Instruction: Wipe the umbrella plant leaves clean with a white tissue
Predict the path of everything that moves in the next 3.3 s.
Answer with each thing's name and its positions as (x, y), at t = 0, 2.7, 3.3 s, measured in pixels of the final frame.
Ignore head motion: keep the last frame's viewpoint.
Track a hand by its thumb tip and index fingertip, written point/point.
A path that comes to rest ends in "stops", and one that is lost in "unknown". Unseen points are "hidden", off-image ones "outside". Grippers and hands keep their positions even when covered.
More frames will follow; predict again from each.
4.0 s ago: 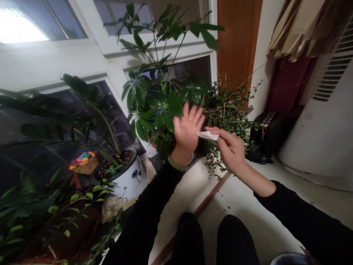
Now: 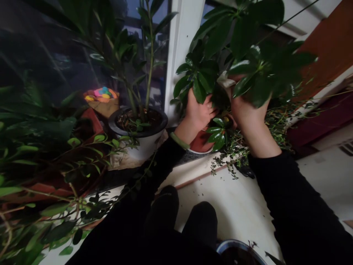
white tissue: (224, 80) (223, 98) (218, 96)
right hand: (225, 89)/(222, 80) (230, 103)/(220, 99) (225, 100)/(213, 100)

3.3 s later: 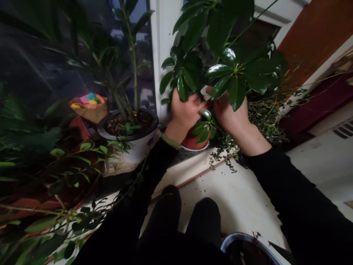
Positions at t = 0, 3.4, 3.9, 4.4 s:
white tissue: (206, 93) (221, 108) (228, 111) (216, 111)
right hand: (213, 96)/(202, 97) (229, 110)/(218, 108) (233, 111)/(223, 107) (226, 114)/(214, 110)

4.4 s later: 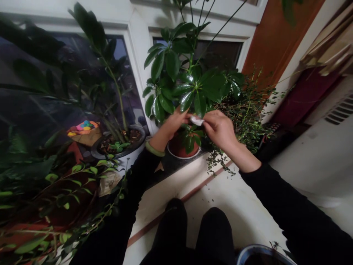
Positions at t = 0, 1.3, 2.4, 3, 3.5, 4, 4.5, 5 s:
white tissue: (196, 120) (208, 119) (223, 133) (208, 141) (215, 133) (220, 128) (212, 146) (199, 122)
umbrella plant in red pot: (188, 90) (188, 90) (188, 90) (179, 94) (181, 92) (187, 93) (184, 93) (188, 94)
left hand: (189, 103)/(195, 111) (189, 103)/(190, 104) (191, 108)/(191, 108) (162, 130)/(166, 133) (180, 132)/(176, 136) (185, 136)/(184, 143) (172, 122)/(175, 121) (179, 110)/(184, 113)
right hand: (205, 122)/(195, 120) (211, 120)/(203, 117) (225, 128)/(225, 127) (212, 135)/(211, 134) unknown

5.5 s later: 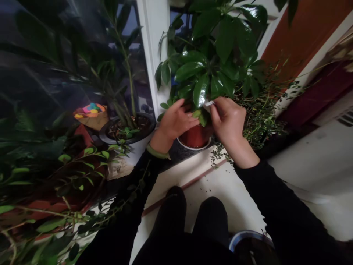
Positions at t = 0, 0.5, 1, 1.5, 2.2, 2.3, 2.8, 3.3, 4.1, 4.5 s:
white tissue: (208, 105) (192, 114) (197, 114) (201, 114) (194, 118) (194, 118) (198, 118) (211, 116) (217, 107) (203, 118)
left hand: (185, 97)/(198, 97) (176, 93)/(199, 99) (176, 91)/(198, 103) (175, 91)/(198, 103) (175, 94)/(198, 103) (175, 94)/(199, 103) (173, 94)/(197, 101) (171, 97)/(195, 98) (178, 96)/(197, 97) (176, 97)/(194, 98)
right hand: (212, 104)/(206, 105) (199, 120)/(190, 121) (202, 114)/(194, 116) (207, 113)/(198, 111) (203, 119)/(193, 114) (202, 123)/(190, 117) (208, 123)/(196, 115) (215, 123)/(204, 114) (221, 110)/(212, 102) (211, 127)/(199, 116)

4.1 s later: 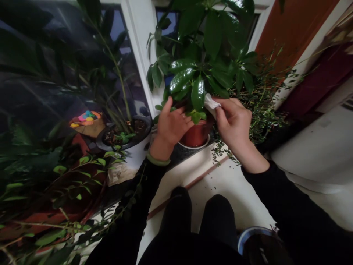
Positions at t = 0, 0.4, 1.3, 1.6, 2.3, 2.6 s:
white tissue: (211, 105) (198, 117) (196, 114) (208, 112) (214, 107) (187, 116)
right hand: (215, 108)/(205, 100) (207, 125)/(193, 115) (204, 113)/(194, 112) (218, 115)/(208, 112) (217, 108)/(210, 108) (196, 123)/(183, 117)

